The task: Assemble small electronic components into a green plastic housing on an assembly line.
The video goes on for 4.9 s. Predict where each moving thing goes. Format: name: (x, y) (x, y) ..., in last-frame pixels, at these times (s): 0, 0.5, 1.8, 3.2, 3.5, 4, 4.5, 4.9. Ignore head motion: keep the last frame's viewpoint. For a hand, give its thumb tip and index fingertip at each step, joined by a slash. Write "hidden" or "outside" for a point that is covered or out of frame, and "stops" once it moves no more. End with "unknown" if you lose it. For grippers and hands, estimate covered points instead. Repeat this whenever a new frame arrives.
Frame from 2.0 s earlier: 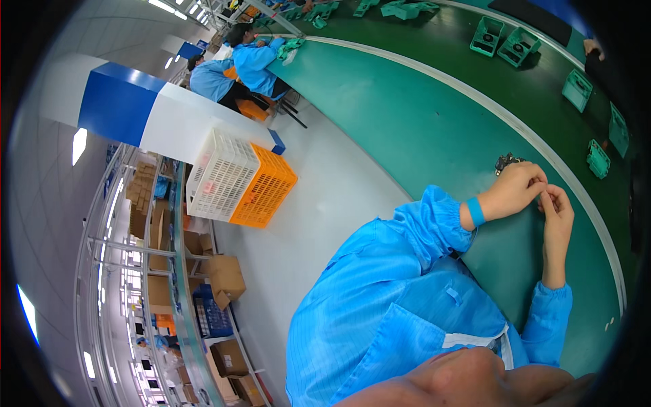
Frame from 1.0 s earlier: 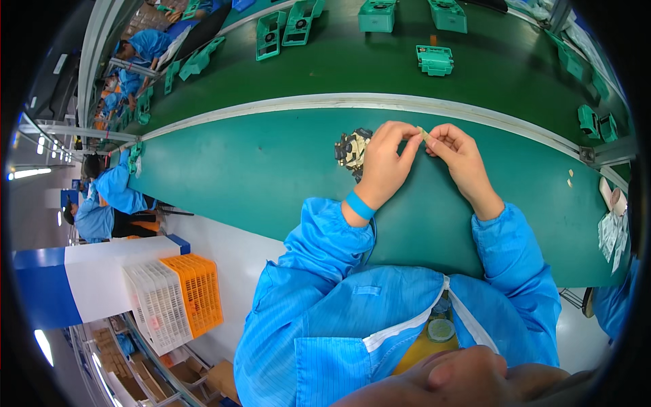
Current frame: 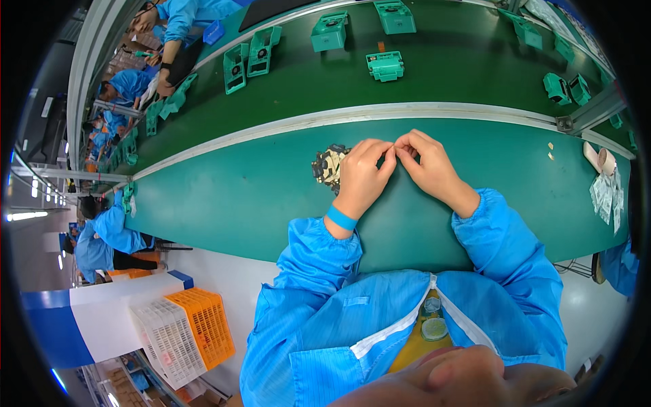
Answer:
small black adhesive flex component: (394, 146) (400, 147) (564, 168) (554, 151) (547, 149) stops
left hand: (390, 151)/(390, 148) (394, 151)/(394, 148) (543, 154)/(542, 151) (553, 161)/(552, 144) (544, 154)/(542, 144) (539, 149)/(536, 146) (540, 154)/(539, 149) (541, 154)/(539, 150)
right hand: (400, 151)/(400, 148) (405, 152)/(405, 151) (565, 174)/(561, 171) (559, 157)/(557, 152) (552, 151)/(550, 147) (545, 155)/(546, 154) stops

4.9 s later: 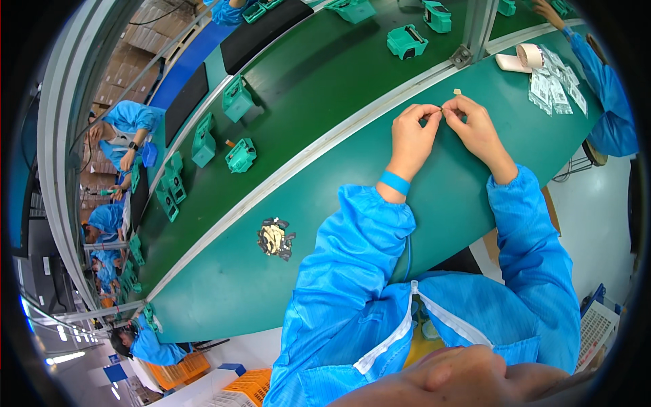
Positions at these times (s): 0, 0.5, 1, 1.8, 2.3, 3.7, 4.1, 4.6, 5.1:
green plastic housing with orange ribbon cable: (407, 42) (407, 42) (407, 42) (407, 42) (407, 42) (331, 203) (331, 200) (342, 214) (349, 214)
small black adhesive flex component: (440, 109) (434, 102) (433, 102) (411, 155) (387, 201) (322, 166) (297, 138) (378, 209) (393, 207)
left hand: (439, 114)/(436, 111) (434, 106)/(429, 103) (431, 109)/(423, 108) (404, 164)/(401, 161) (373, 217)/(375, 210) (325, 220)/(311, 212) (346, 222)/(333, 208) (368, 239)/(356, 202) (380, 234)/(363, 194)
right hand: (446, 112)/(446, 110) (460, 91)/(463, 92) (460, 93)/(462, 94) (415, 147)/(427, 162) (387, 189)/(395, 195) (335, 173)/(340, 164) (312, 153)/(311, 140) (387, 203)/(393, 205) (391, 213)/(399, 211)

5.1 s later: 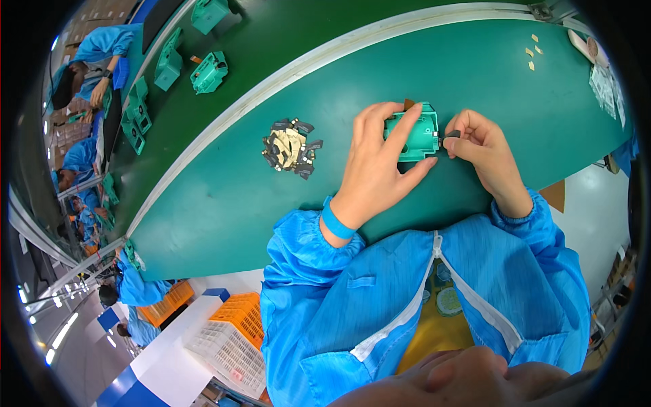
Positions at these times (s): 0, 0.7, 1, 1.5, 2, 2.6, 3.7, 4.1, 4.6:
green plastic housing with orange ribbon cable: (413, 132) (417, 127) (422, 126) (425, 122) (428, 119) (435, 120) (426, 123) (427, 127) (437, 117)
left hand: (426, 164)/(422, 110) (426, 151)/(420, 109) (427, 148)/(422, 108) (427, 146)/(423, 106) (433, 143)/(426, 103) (435, 145)/(426, 105) (441, 142)/(425, 101) (443, 145)/(421, 100) (429, 146)/(419, 98)
right hand: (447, 141)/(458, 141) (445, 144)/(456, 140) (446, 143)/(457, 141) (449, 141)/(460, 139) (450, 140)/(461, 137) (465, 133)/(475, 129) (458, 129)/(469, 133) (452, 130)/(454, 132) (451, 130)/(460, 137)

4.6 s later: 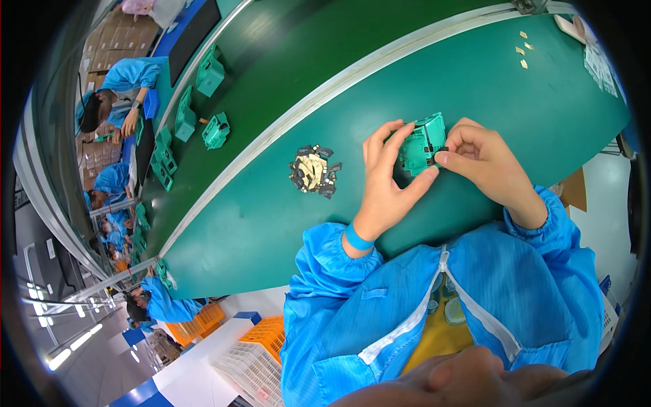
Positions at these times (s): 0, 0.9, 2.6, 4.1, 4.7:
green plastic housing with orange ribbon cable: (422, 144) (420, 143) (310, 33) stops
small black adhesive flex component: (439, 153) (428, 160) hidden hidden hidden
left hand: (426, 170)/(410, 127) (420, 170)/(404, 131) (397, 142)/(389, 133) (325, 142)/(318, 141) (331, 139)/(319, 137)
right hand: (441, 153)/(452, 159) (435, 158)/(446, 160) outside (510, 56)/(481, 7) (351, 143)/(337, 133)

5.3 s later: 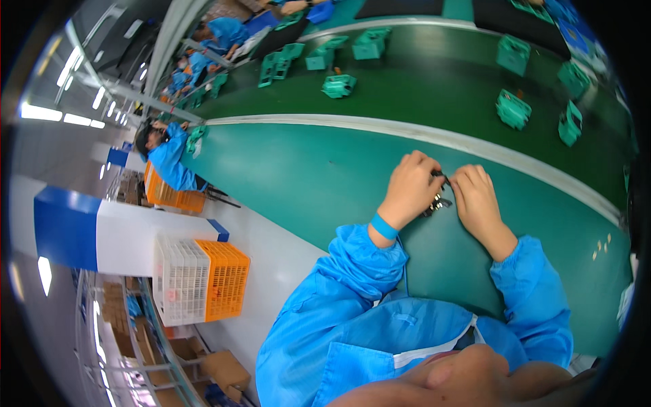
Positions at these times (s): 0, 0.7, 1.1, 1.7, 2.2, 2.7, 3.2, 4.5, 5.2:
small black adhesive flex component: hidden (449, 178) (457, 171) (457, 176) (460, 171) (461, 169) hidden (601, 283) (591, 298)
left hand: (439, 179)/(435, 170) (440, 175)/(438, 167) (451, 172)/(452, 163) (440, 183)/(442, 182) (454, 174)/(457, 164) (456, 170)/(456, 159) (464, 180)/(463, 176) (587, 282)/(594, 283) (597, 253)/(598, 249)
right hand: (455, 185)/(454, 181) (460, 182)/(461, 179) (462, 172)/(458, 176) (464, 178)/(462, 178) (464, 175)/(462, 175) (464, 179)/(463, 179) (474, 181)/(473, 177) (595, 290)/(591, 289) (589, 302)/(587, 301)

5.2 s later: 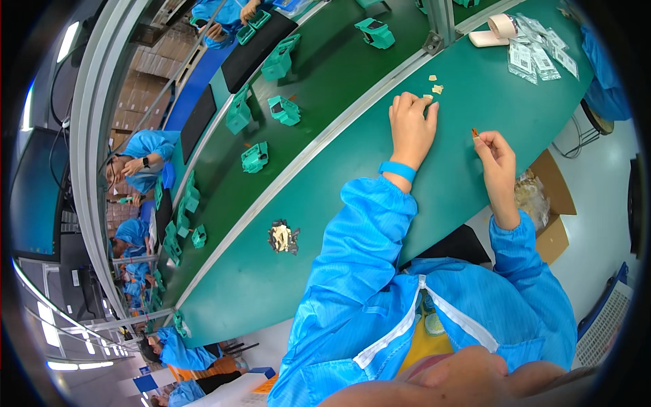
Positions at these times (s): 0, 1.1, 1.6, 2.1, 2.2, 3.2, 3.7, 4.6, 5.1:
small black adhesive flex component: (475, 132) (371, 140) (374, 140) (388, 140) (388, 138) (393, 123) (391, 128) (387, 123) (403, 124)
left hand: (433, 106)/(432, 103) (363, 139)/(370, 139) (368, 138)/(375, 141) (384, 136)/(389, 140) (384, 136)/(389, 139) (389, 131)/(392, 134) (385, 133)/(390, 135) (381, 124)/(387, 128) (394, 126)/(399, 128)
right hand: (477, 138)/(476, 140) (375, 140)/(377, 141) (381, 139)/(378, 135) (392, 137)/(391, 132) (394, 136)/(392, 132) (400, 120)/(400, 118) (399, 127)/(399, 124) (409, 104)/(409, 103) (451, 67)/(445, 63)

